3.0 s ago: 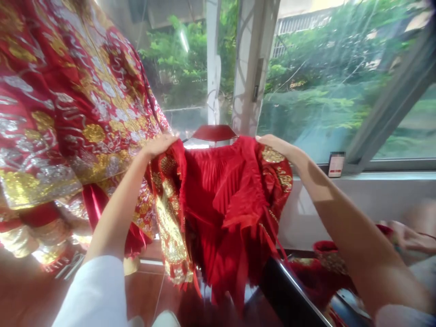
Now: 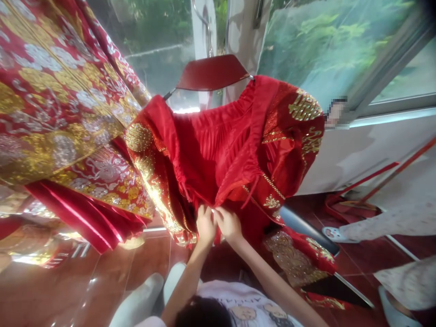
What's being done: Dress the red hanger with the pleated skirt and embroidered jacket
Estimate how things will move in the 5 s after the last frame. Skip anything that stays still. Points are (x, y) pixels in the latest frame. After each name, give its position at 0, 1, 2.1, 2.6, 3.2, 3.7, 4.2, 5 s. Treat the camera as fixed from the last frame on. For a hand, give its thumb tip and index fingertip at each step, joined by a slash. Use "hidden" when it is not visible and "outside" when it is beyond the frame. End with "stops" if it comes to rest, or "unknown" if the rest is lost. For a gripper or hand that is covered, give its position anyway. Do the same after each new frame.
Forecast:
left hand: (213, 212)/(215, 211) (208, 212)/(213, 213) (204, 193)/(211, 195) (217, 206)/(223, 212) (212, 185)/(210, 187) (208, 190)/(215, 194) (207, 187)/(200, 190) (76, 252)/(92, 242)
right hand: (214, 210)/(212, 212) (217, 184)/(216, 190) (227, 186)/(224, 188) (211, 200)/(211, 202) (216, 201)/(217, 204) (216, 202)/(218, 205) (214, 203)/(216, 205) (225, 205)/(230, 208)

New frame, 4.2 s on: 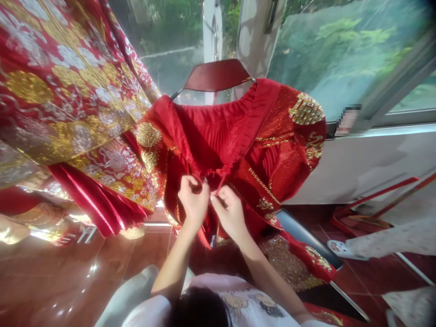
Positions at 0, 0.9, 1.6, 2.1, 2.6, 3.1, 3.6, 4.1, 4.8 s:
red pleated skirt: (221, 165) (213, 166) (213, 169) (219, 173) (221, 171) (221, 175) (218, 180) (221, 172) (222, 175)
left hand: (205, 181)/(199, 184) (88, 221)/(101, 215) (197, 177)/(193, 185) (171, 141)/(167, 136) (196, 153)/(199, 143) (182, 114)/(167, 123) (188, 111)/(188, 115) (216, 124)/(212, 128) (199, 132)/(199, 138)
right hand: (211, 196)/(213, 198) (220, 197)/(225, 200) (224, 183)/(223, 178) (256, 145)/(254, 152) (241, 135)/(250, 143) (265, 100)/(271, 118) (235, 149)/(232, 152) (220, 120)/(208, 119) (237, 125)/(234, 133)

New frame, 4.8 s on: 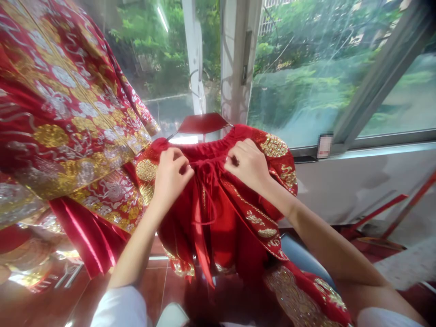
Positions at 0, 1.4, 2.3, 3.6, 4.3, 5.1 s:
red pleated skirt: (215, 204) (220, 196) (219, 195) (218, 198) (218, 194) (218, 192)
left hand: (192, 166)/(192, 172) (180, 154)/(179, 155) (181, 150)/(179, 155) (167, 138)/(166, 138) (172, 142)/(166, 151) (175, 142)/(168, 151)
right hand: (224, 159)/(222, 166) (303, 183)/(298, 168) (272, 195)/(282, 181) (239, 123)/(239, 124) (291, 189)/(290, 188) unknown

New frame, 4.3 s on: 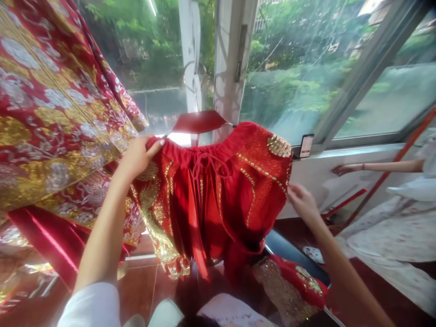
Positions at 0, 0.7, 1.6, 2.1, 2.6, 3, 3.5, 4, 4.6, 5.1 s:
red pleated skirt: (211, 195) (213, 194) (222, 205) stops
red jacket with gold embroidery: (290, 286) hidden hidden hidden hidden outside (224, 271) (176, 304) (114, 248) (116, 214)
left hand: (164, 141)/(157, 152) (167, 142)/(160, 151) outside/(293, 266) unknown

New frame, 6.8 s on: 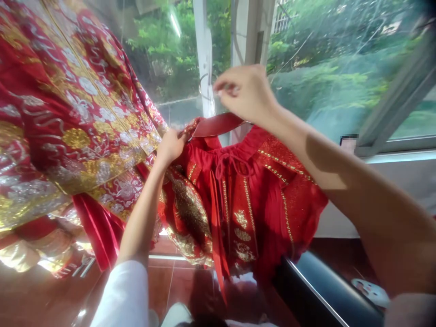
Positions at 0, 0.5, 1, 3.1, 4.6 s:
red jacket with gold embroidery: (183, 204) (173, 210) (180, 207) (219, 195) (222, 191)
left hand: (188, 134)/(182, 144) (208, 107)/(212, 133) (191, 122)/(191, 139) (189, 135)/(188, 140) (195, 116)/(186, 131)
right hand: (220, 100)/(209, 102) (219, 132)/(221, 132) (237, 118)/(245, 115) (229, 155)/(227, 147) (238, 115)/(241, 123)

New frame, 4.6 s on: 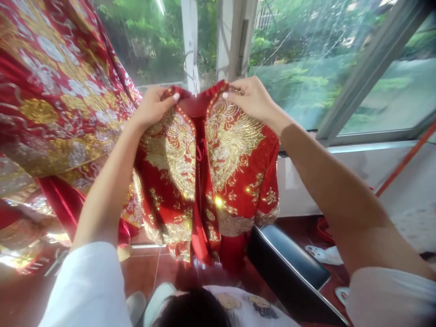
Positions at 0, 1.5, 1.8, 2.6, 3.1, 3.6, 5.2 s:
red jacket with gold embroidery: (204, 173) (199, 162) (195, 161) (197, 162) (198, 163) (198, 164) (199, 160)
left hand: (179, 98)/(170, 113) (218, 253)/(216, 255) (219, 245)/(215, 247) unknown
right hand: (220, 100)/(223, 109) (230, 245)/(236, 238) (233, 244)/(241, 235) (223, 240)/(228, 232) (222, 245)/(227, 234) (222, 244)/(226, 233) (211, 244)/(211, 246)

